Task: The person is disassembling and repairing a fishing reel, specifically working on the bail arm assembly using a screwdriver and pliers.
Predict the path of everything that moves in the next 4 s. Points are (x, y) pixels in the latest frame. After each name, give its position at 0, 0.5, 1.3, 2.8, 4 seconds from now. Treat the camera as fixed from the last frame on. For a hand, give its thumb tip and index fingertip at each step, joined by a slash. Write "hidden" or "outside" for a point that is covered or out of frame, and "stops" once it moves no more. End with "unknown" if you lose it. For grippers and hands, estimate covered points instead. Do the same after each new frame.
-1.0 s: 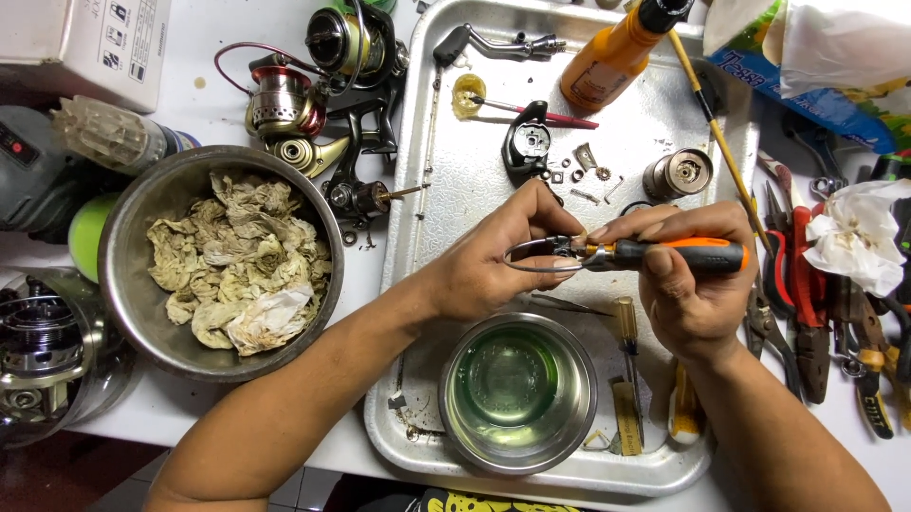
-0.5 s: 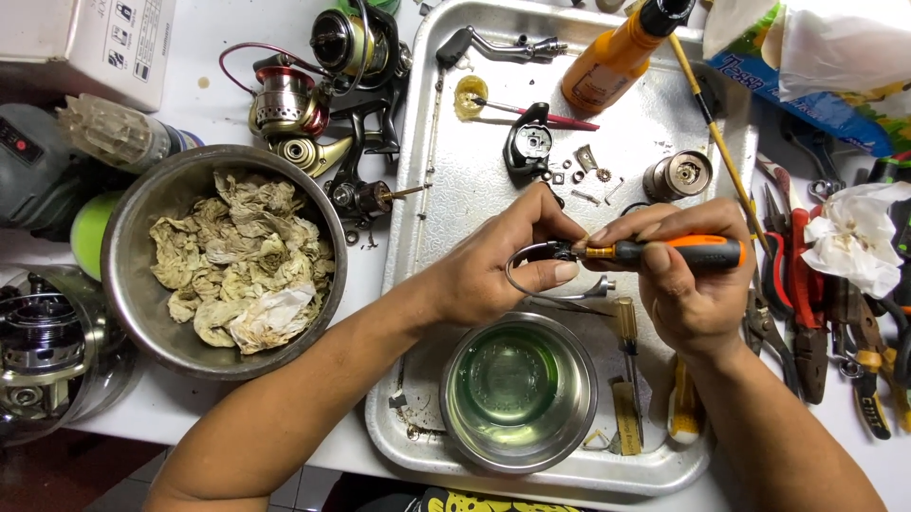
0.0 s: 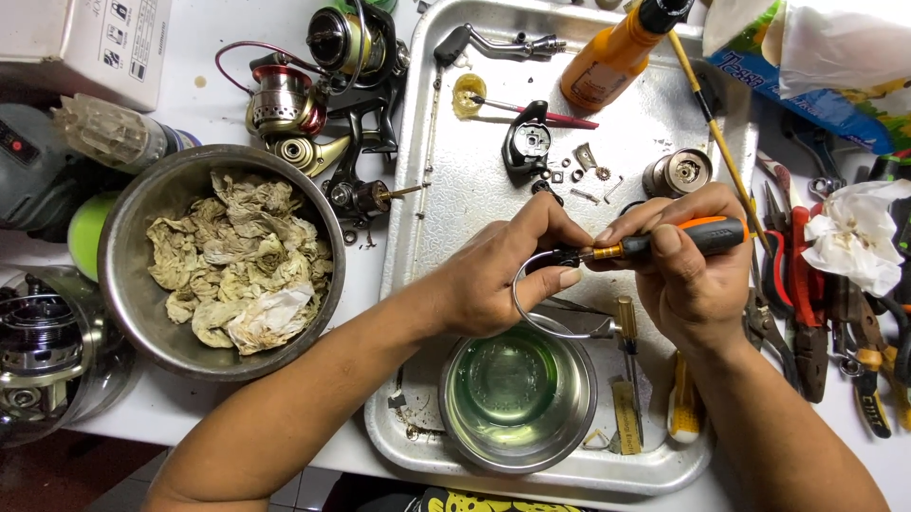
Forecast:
orange and black screwdriver: (665, 243) (663, 243) (658, 243) (664, 291) (676, 268)
wire bail arm assembly: (555, 290) (553, 287) (558, 286) (547, 257) (581, 223)
left hand: (573, 275)/(581, 239) (573, 275)/(577, 239) (568, 276)/(573, 235) (582, 259)/(561, 231) (577, 254)/(565, 225)
right hand: (663, 231)/(663, 223) (660, 233)/(661, 225) (654, 229)/(657, 222) (640, 284)/(651, 265) (657, 269)/(674, 244)

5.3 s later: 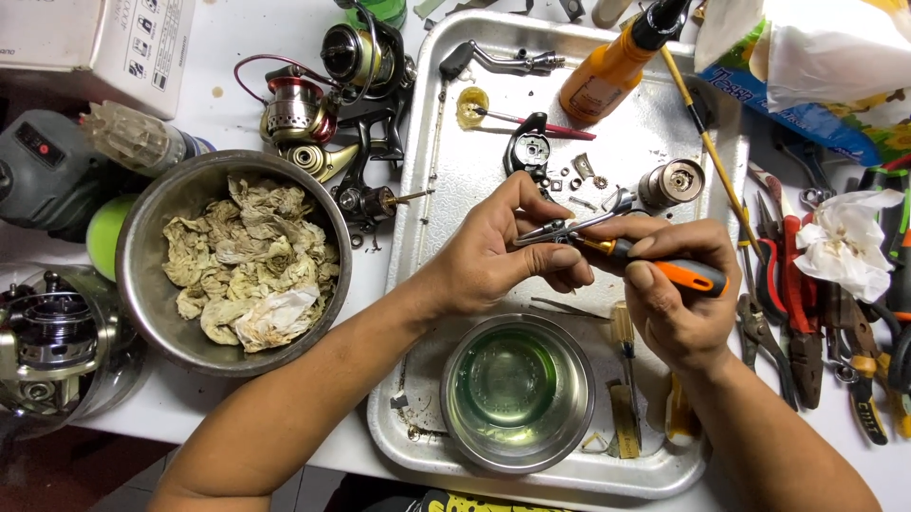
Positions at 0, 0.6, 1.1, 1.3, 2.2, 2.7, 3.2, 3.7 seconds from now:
orange and black screwdriver: (655, 266) (651, 262) (659, 257) (662, 258) (684, 251) (684, 238) (681, 245) (630, 277)
wire bail arm assembly: (572, 225) (575, 224) (566, 233) (566, 242) (555, 238) (592, 222) (583, 219) (609, 217)
left hand: (568, 252)/(552, 227) (572, 254)/(554, 228) (572, 253)/(562, 228) (574, 259)/(568, 230) (572, 245)/(582, 213) (579, 250)/(575, 213) (581, 258)/(565, 233) (589, 263)/(582, 242)
right hand: (643, 275)/(650, 251) (638, 274)/(645, 251) (646, 262)/(654, 243) (649, 259)/(655, 240) (684, 239)/(685, 230) (717, 217)/(678, 223) (651, 229)/(638, 231) (577, 263)/(581, 250)

